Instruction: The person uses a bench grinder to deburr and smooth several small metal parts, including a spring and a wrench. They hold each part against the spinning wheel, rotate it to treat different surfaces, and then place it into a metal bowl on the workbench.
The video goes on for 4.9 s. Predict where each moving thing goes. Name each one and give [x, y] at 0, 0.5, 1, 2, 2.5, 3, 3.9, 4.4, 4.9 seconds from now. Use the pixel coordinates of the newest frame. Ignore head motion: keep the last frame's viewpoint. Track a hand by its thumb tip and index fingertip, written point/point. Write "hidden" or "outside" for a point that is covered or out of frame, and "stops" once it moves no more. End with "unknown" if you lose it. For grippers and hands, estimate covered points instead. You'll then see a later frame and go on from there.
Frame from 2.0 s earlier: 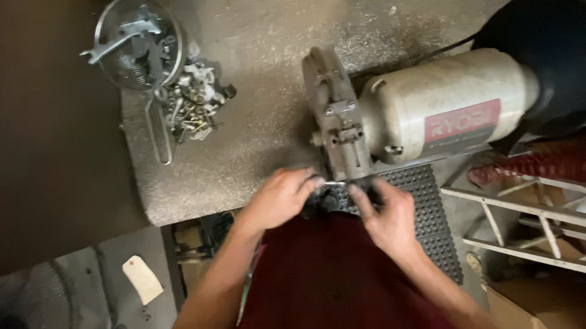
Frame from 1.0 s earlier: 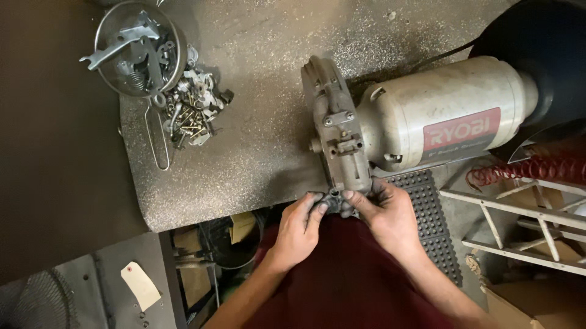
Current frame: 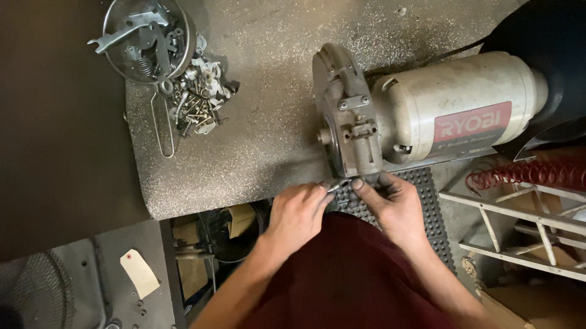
metal lever with ring end: [337, 186] [344, 184] [338, 183] [341, 179] [338, 180] [333, 184] [335, 186] [257, 188] [179, 141]
left hand: [329, 198]/[327, 196] [338, 191]/[333, 188] [330, 193]/[329, 199] [324, 179]/[318, 186] [318, 171]/[316, 189] [314, 177]/[310, 201] [317, 175]/[313, 206] [245, 196]/[241, 186] [150, 152]/[155, 161]
right hand: [350, 180]/[350, 191] [360, 182]/[358, 182] [355, 179]/[351, 186] [363, 174]/[358, 185] [363, 175]/[357, 185] [357, 179]/[352, 188] [361, 185]/[356, 191] [284, 195]/[280, 174] [193, 151]/[198, 127]

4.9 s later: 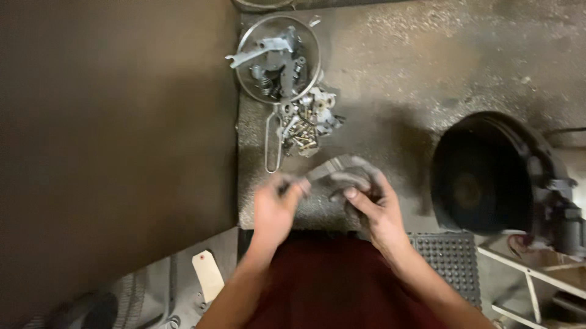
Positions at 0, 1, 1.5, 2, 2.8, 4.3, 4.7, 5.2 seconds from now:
metal lever with ring end: [320, 171] [262, 74] stops
thin metal bolt: hidden hidden hidden hidden [374, 210] [456, 227] stops
left hand: [305, 179]/[304, 187] [304, 156]/[300, 152] [301, 150]/[293, 143] [325, 148]/[305, 139] [362, 219]/[357, 208] [446, 217]/[443, 217] [443, 217]/[441, 219] [452, 229]/[445, 231]

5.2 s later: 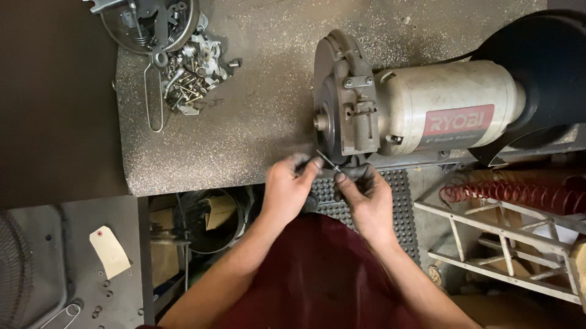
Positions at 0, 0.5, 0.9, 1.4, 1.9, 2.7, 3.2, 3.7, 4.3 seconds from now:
thin metal bolt: [328, 161] [330, 161] [335, 170] [326, 159] [335, 167] [332, 164] [334, 168] [329, 161] [334, 166]
left hand: [319, 159]/[317, 164] [332, 163]/[329, 165] [340, 178]/[334, 174] [329, 165]/[328, 167] [335, 173]/[334, 173] [332, 170]/[329, 171] [337, 173]/[334, 175] [329, 169]/[327, 168] [333, 174]/[330, 172]
right hand: [338, 175]/[341, 178] [335, 173]/[337, 177] [345, 186]/[347, 189] [340, 171]/[333, 177] [347, 181]/[341, 186] [338, 181]/[335, 178] [340, 185]/[340, 181] [340, 177]/[335, 178] [340, 184]/[338, 183]

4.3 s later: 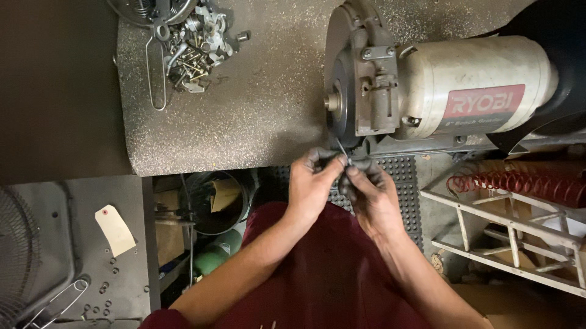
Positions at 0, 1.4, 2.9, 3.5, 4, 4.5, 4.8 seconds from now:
thin metal bolt: [343, 151] [343, 155] [347, 152] [340, 146] [345, 154] [336, 140] [343, 150]
right hand: [350, 170]/[347, 169] [350, 169]/[347, 176] [353, 165]/[355, 166] [347, 159]/[350, 161] [358, 164]/[350, 171] [348, 155]/[344, 159] [354, 162]/[351, 165]

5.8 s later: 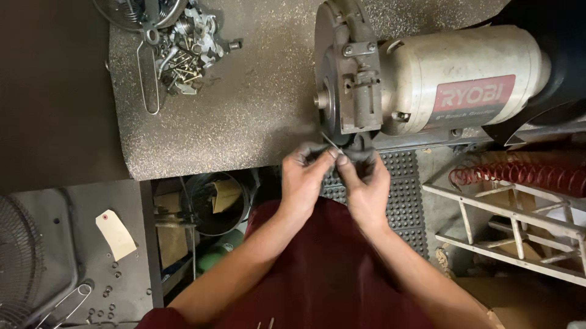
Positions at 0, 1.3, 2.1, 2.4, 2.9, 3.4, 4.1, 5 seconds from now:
thin metal bolt: [331, 143] [340, 156] [334, 147] [339, 147] [337, 146] [335, 147] [330, 149] [323, 163]
left hand: [338, 151]/[334, 148] [343, 164]/[340, 162] [323, 144]/[320, 139] [325, 144]/[324, 139] [321, 143]/[320, 144] [316, 138]/[314, 159] [307, 141]/[305, 171] [328, 171]/[324, 171]
right hand: [341, 155]/[344, 155] [350, 169]/[346, 175] [348, 149]/[345, 153] [354, 150]/[351, 156] [353, 151]/[350, 155] [355, 146]/[346, 156] [349, 145]/[337, 156] [332, 180]/[331, 181]

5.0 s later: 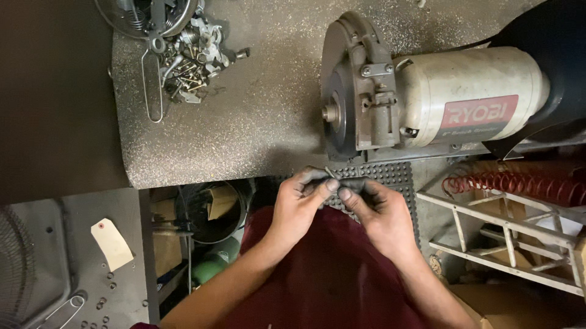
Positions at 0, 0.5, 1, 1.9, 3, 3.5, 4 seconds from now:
thin metal bolt: [331, 175] [336, 154] [348, 162] [351, 167] [340, 154] [354, 164] [340, 155]
left hand: [336, 183]/[331, 181] [344, 163]/[342, 159] [354, 169]/[350, 163] [360, 173]/[355, 168] [347, 161]/[344, 161] [365, 171]/[361, 165] [349, 157]/[344, 161]
right hand: [341, 191]/[339, 192] [354, 163]/[350, 178] [360, 172]/[355, 179] [360, 180]/[359, 182] [357, 167]/[350, 176] [372, 175]/[364, 180] [352, 167]/[347, 167]

